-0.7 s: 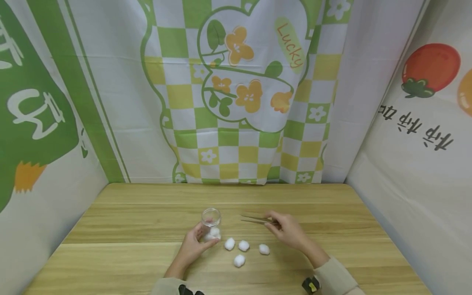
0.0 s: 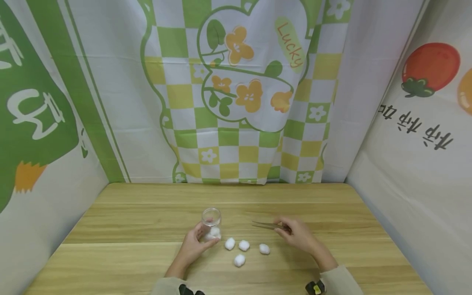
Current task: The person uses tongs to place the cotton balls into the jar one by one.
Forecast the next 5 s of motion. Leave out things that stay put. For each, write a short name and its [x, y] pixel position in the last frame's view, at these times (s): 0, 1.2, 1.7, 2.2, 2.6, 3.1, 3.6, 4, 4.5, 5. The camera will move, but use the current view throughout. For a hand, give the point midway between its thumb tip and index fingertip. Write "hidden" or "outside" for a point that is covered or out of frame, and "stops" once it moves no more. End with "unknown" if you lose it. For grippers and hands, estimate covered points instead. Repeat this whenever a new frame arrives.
metal tongs: [269, 225] [280, 243] [280, 245] [280, 249] [279, 249] [279, 242] [278, 235] [276, 234] [274, 230] [269, 223]
white cotton ball: [264, 249] [264, 249] [264, 249] [264, 249] [264, 250] [264, 242] [262, 233] [260, 231] [259, 228] [254, 220]
right hand: [267, 226] [276, 240] [276, 242] [275, 247] [275, 247] [276, 241] [273, 233] [270, 232] [270, 229] [266, 222]

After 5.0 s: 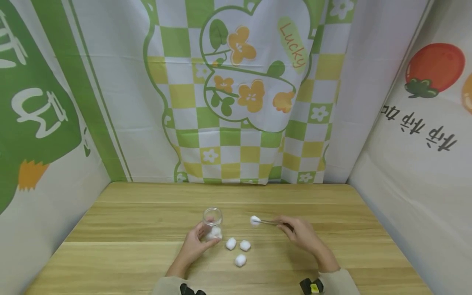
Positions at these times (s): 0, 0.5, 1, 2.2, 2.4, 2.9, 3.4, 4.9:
metal tongs: [271, 223] [268, 218] [262, 213] [242, 212] [240, 213] [234, 213] [231, 217] [237, 222]
white cotton ball: [255, 220] [252, 214] [246, 209] [225, 209] [224, 210] [217, 210] [213, 216] hidden
right hand: [268, 223] [264, 218] [258, 213] [239, 212] [237, 212] [231, 212] [227, 215] [236, 221]

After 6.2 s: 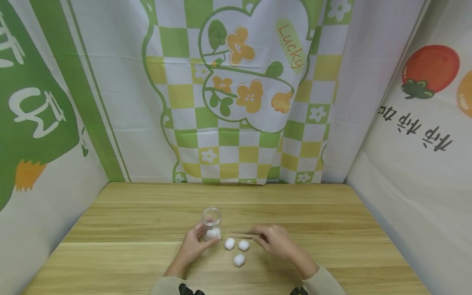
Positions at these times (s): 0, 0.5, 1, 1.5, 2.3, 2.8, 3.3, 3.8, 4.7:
metal tongs: [246, 235] [249, 240] [251, 245] [254, 249] [254, 254] [254, 255] [253, 256] [254, 251] [253, 240]
white cotton ball: [239, 260] [239, 260] [239, 260] [239, 260] [239, 260] [239, 260] [239, 262] [240, 256] [239, 243]
right hand: [244, 234] [246, 238] [248, 243] [249, 247] [250, 252] [249, 252] [251, 253] [251, 248] [250, 239]

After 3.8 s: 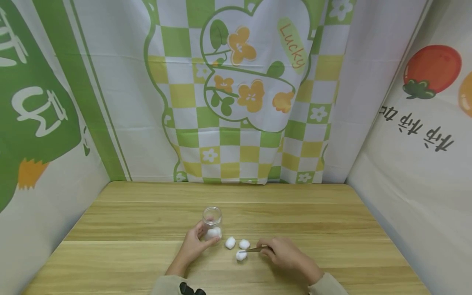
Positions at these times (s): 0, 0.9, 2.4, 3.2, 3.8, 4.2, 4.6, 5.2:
metal tongs: [255, 250] [254, 239] [248, 221] [239, 213] [233, 211] stops
white cotton ball: [241, 255] [240, 242] [233, 221] [225, 213] [217, 211] [214, 212] hidden hidden
right hand: [252, 247] [251, 238] [246, 222] [238, 214] [232, 213] stops

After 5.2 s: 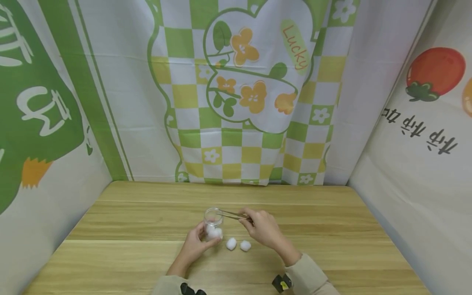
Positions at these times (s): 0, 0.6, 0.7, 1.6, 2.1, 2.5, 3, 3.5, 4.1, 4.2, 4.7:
metal tongs: [235, 216] [240, 216] [242, 216] [248, 225] [250, 231] [252, 233] [258, 235] [259, 240] [259, 243] stops
right hand: [232, 216] [238, 217] [239, 217] [245, 225] [247, 230] [249, 232] [255, 233] [257, 239] [256, 242] stops

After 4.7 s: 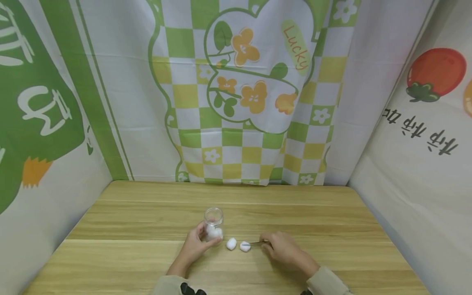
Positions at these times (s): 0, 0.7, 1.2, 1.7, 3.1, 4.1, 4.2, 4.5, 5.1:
metal tongs: [257, 243] [257, 239] [256, 235] [254, 228] [244, 215] [233, 211] [233, 212] [231, 213] [235, 213]
white cotton ball: [245, 246] [244, 242] [243, 237] [240, 228] [230, 214] [219, 211] [219, 210] [217, 211] hidden
right hand: [254, 242] [254, 237] [253, 233] [251, 227] [242, 217] [233, 213] stops

